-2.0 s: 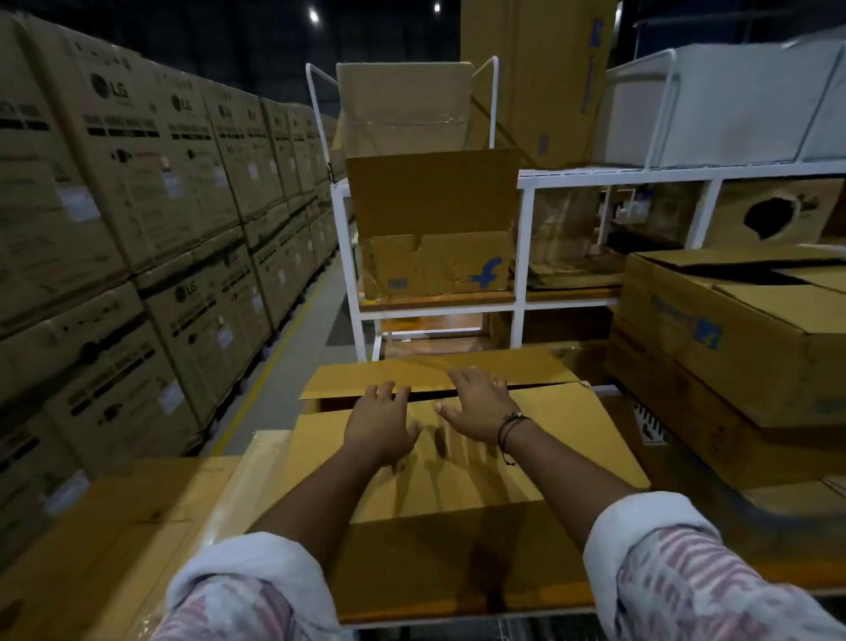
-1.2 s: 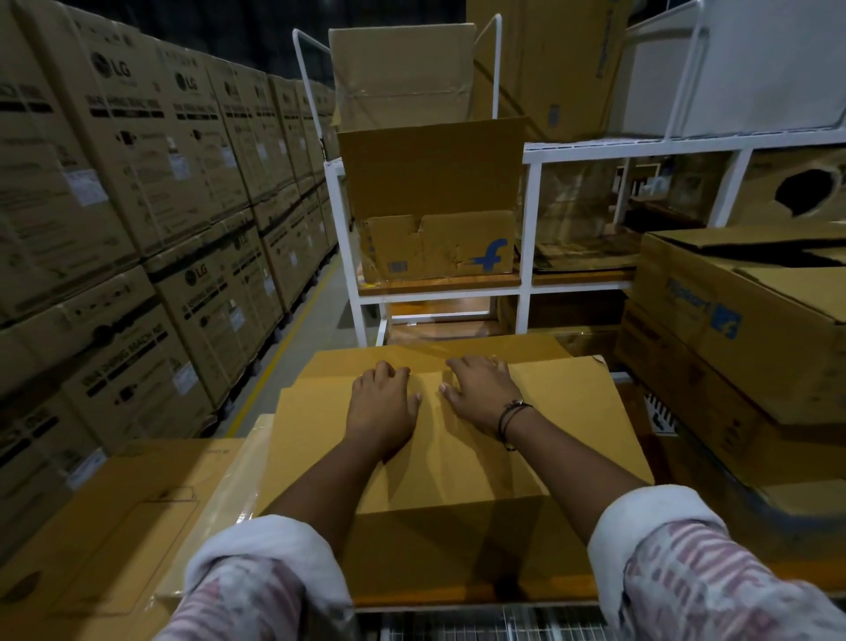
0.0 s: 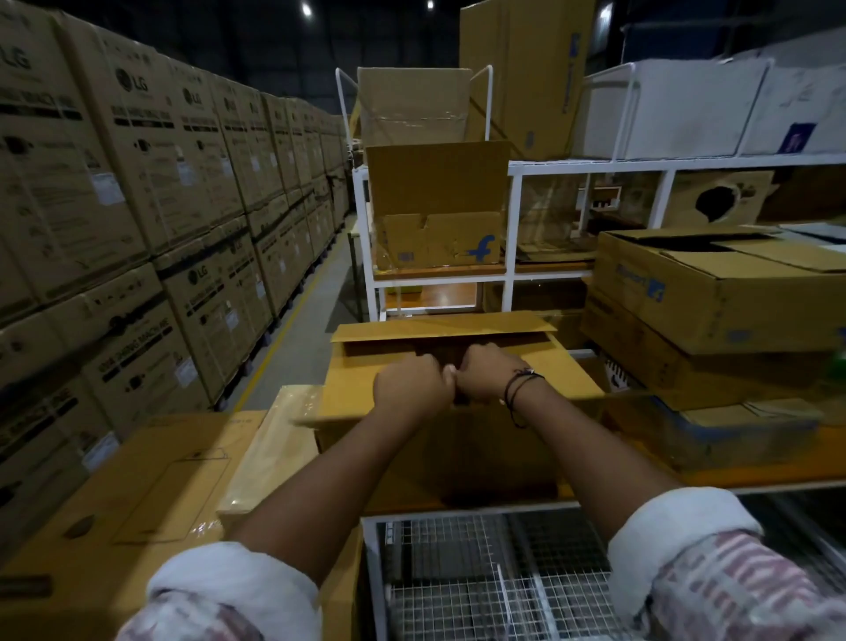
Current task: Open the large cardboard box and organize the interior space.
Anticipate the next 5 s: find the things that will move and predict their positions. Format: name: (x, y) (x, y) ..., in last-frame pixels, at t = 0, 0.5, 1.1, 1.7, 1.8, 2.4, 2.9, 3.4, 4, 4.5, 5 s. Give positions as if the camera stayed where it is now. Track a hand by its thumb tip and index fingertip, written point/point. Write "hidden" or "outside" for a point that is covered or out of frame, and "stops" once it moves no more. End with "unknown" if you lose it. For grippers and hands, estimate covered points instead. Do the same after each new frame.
large plain brown cardboard box: (452, 416) (459, 418) (456, 418) (456, 418) (452, 410) (448, 386) (445, 386) (440, 399) (457, 383) stops
left hand: (449, 365)/(430, 388) (436, 434)/(423, 419) (443, 383)/(432, 376) (436, 343)/(425, 324) (435, 333)/(426, 312) (422, 299)/(415, 277) (424, 313)/(417, 291) (460, 341)/(452, 345) (510, 307)/(508, 307) (583, 341)/(586, 325) (583, 362)/(578, 350)
right hand: (450, 371)/(467, 388) (449, 425)/(459, 412) (452, 368)/(467, 380) (464, 336)/(468, 320) (463, 324)/(469, 304) (451, 287)/(457, 266) (451, 290)/(456, 273) (468, 343)/(471, 337) (507, 291)/(514, 290) (594, 317)/(594, 299) (585, 345)/(591, 332)

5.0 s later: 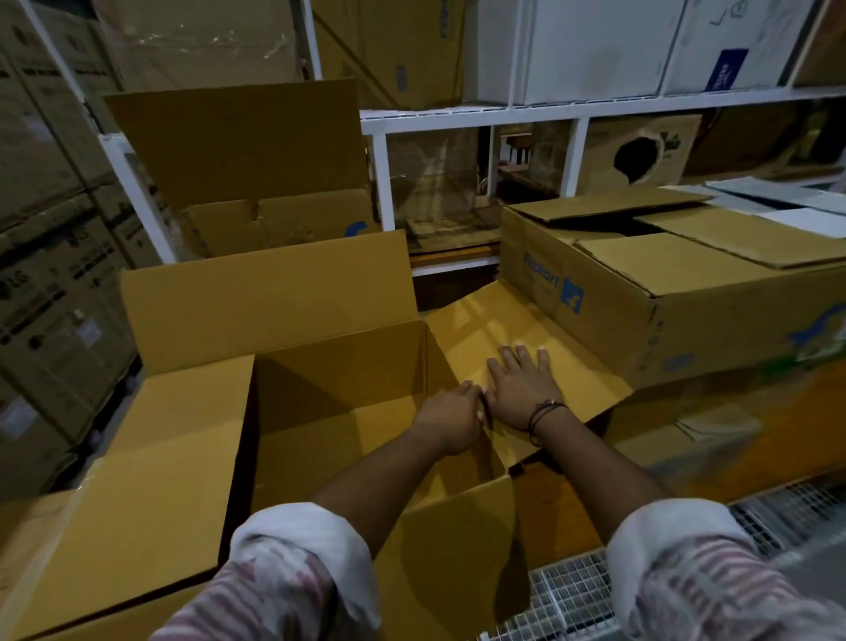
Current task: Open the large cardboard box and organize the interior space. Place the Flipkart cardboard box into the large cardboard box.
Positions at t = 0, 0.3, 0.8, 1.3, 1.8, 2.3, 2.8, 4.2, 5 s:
large plain brown cardboard box: (311, 463) (309, 464) (319, 474) (312, 473) (293, 466) (287, 485) (259, 494) (331, 454) (400, 439)
Flipkart cardboard box: (661, 280) (661, 280) (661, 280) (661, 280) (661, 280) (661, 280) (661, 280) (687, 292) (661, 283)
left hand: (480, 413)/(476, 388) (448, 421)/(447, 391) (324, 471)/(317, 445) (164, 450)/(149, 406) (66, 544)/(42, 501) (121, 510)/(105, 466) (305, 449)/(294, 394) (571, 480)/(570, 424) (585, 349)/(558, 288)
right hand: (484, 383)/(493, 358) (466, 387)/(478, 364) (328, 412)/(340, 400) (141, 401)/(144, 399) (2, 500)/(19, 489) (54, 476)/(74, 463) (288, 397)/(312, 372) (620, 324)/(636, 284) (666, 331)/(657, 297)

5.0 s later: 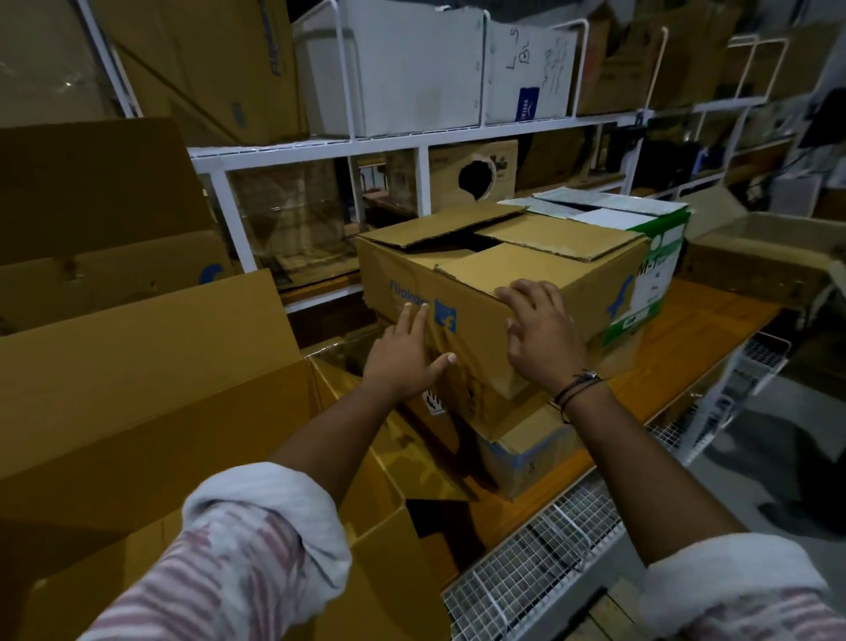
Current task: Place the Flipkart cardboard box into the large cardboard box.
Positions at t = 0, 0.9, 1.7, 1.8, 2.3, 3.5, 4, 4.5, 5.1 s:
Flipkart cardboard box: (502, 284) (496, 300) (474, 313) (451, 313) (295, 338) (119, 594) (114, 600) (118, 596) (68, 622)
left hand: (454, 355)/(422, 303) (424, 303)/(377, 255) (387, 340)/(342, 276) (364, 340)/(317, 273) (186, 402)/(93, 313) outside outside/(36, 640) outside/(88, 609) outside
right hand: (513, 325)/(501, 297) (623, 348)/(600, 315) (530, 359)/(575, 305) (515, 361)/(560, 307) (393, 396)/(440, 337) (233, 565)/(270, 540) (199, 596)/(218, 587) outside outside

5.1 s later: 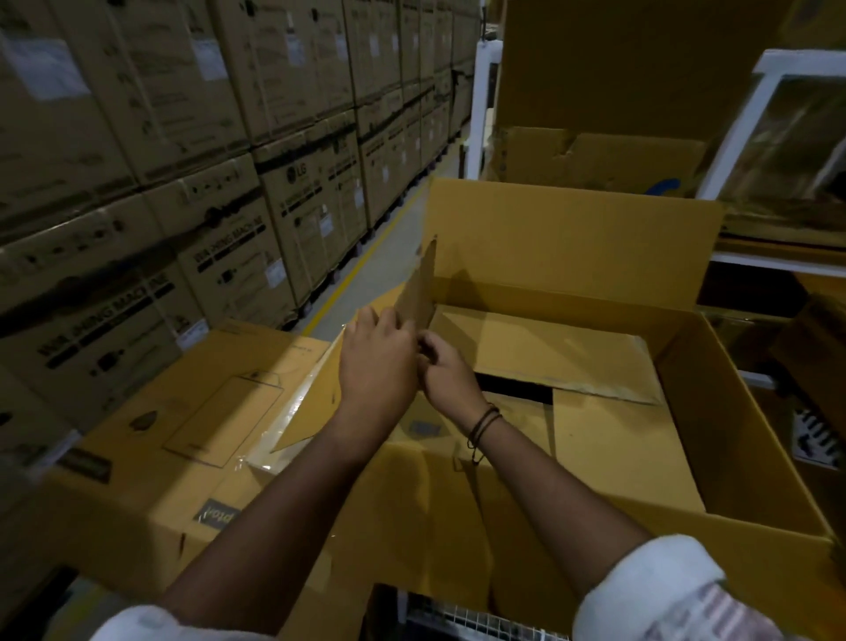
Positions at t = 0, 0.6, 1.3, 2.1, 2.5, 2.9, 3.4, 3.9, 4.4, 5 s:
left hand: (407, 347)/(406, 332) (384, 380)/(382, 353) (509, 417)/(508, 392) (536, 358)/(529, 333) (552, 319)/(543, 294) (562, 326)/(550, 302) (567, 361)/(551, 350) (598, 355)/(594, 364) (687, 350)/(697, 354) (634, 374)/(642, 373)
right hand: (408, 351)/(391, 340) (389, 380)/(374, 357) (543, 427)/(541, 415) (555, 351)/(563, 328) (581, 315)/(585, 284) (598, 308)/(595, 284) (598, 323)/(595, 302) (602, 332)/(602, 326) (683, 341)/(692, 340) (713, 397)/(712, 383)

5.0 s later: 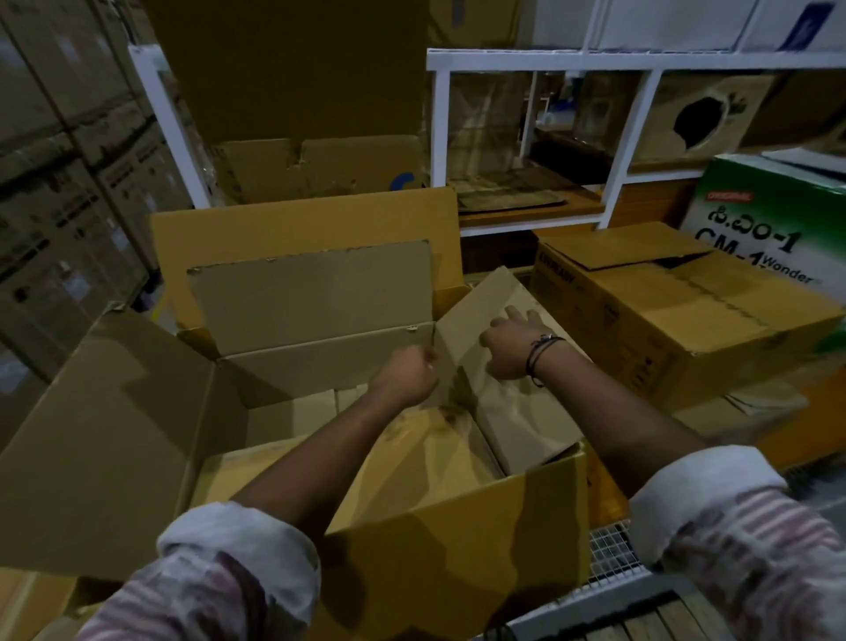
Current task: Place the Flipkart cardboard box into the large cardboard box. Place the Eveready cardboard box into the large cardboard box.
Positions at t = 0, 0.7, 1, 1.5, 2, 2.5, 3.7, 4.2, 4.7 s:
Flipkart cardboard box: (337, 423) (346, 428) (345, 427) (337, 429) (339, 426) (338, 423) (331, 402) stops
Eveready cardboard box: (674, 304) (674, 304) (674, 304) (674, 304) (674, 304) (674, 304) (674, 304) (674, 304) (695, 306)
left hand: (423, 368)/(432, 361) (330, 432)/(343, 413) (338, 388)/(338, 393) (326, 394)/(326, 401) (338, 467)/(335, 467) (329, 454)/(328, 445) (398, 397)/(392, 357) (573, 353)/(559, 315) (724, 352)/(698, 318)
right hand: (487, 364)/(486, 349) (370, 429)/(367, 397) (349, 408)/(358, 400) (338, 404)/(382, 442) (357, 471)/(367, 482) (342, 463)/(353, 460) (425, 407)/(428, 363) (615, 360)/(621, 326) (683, 351)/(696, 323)

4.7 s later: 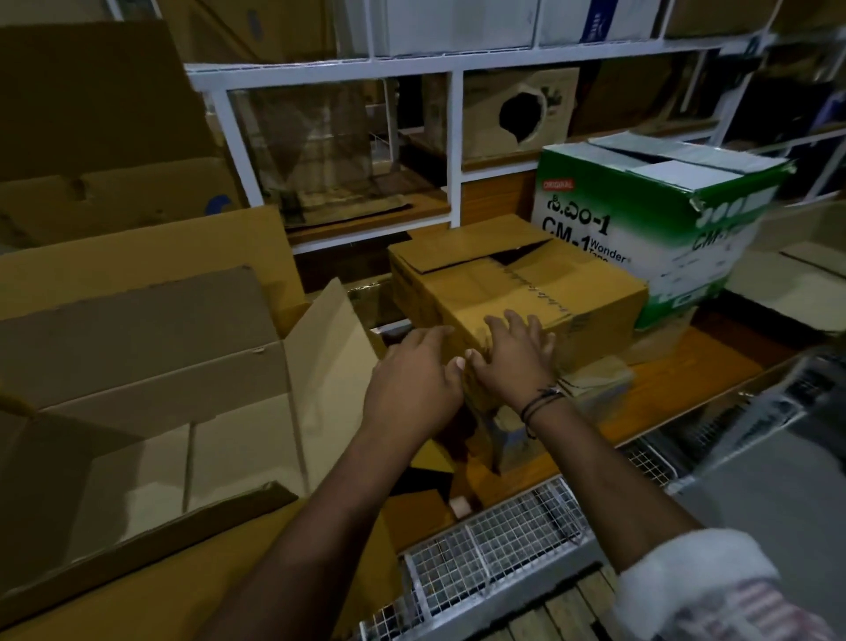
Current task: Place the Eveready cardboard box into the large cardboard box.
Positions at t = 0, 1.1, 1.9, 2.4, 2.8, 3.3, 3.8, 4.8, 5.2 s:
Eveready cardboard box: (518, 297) (524, 324) (528, 332) (530, 327) (523, 307) (473, 252) (352, 218) (235, 294) (63, 309)
left hand: (459, 354)/(447, 320) (466, 356)/(447, 325) (427, 333)/(408, 322) (441, 346)/(424, 289) (456, 302)/(434, 241) (382, 246)/(363, 169) (236, 294)/(188, 212) (128, 280)/(96, 176) outside
right hand: (470, 349)/(488, 318) (577, 404)/(574, 362) (608, 420)/(619, 371) (559, 407)/(601, 355) (560, 376)/(605, 335) (523, 322)/(566, 274) (417, 296)/(443, 240) (340, 339)/(402, 284) (220, 359)/(281, 280)

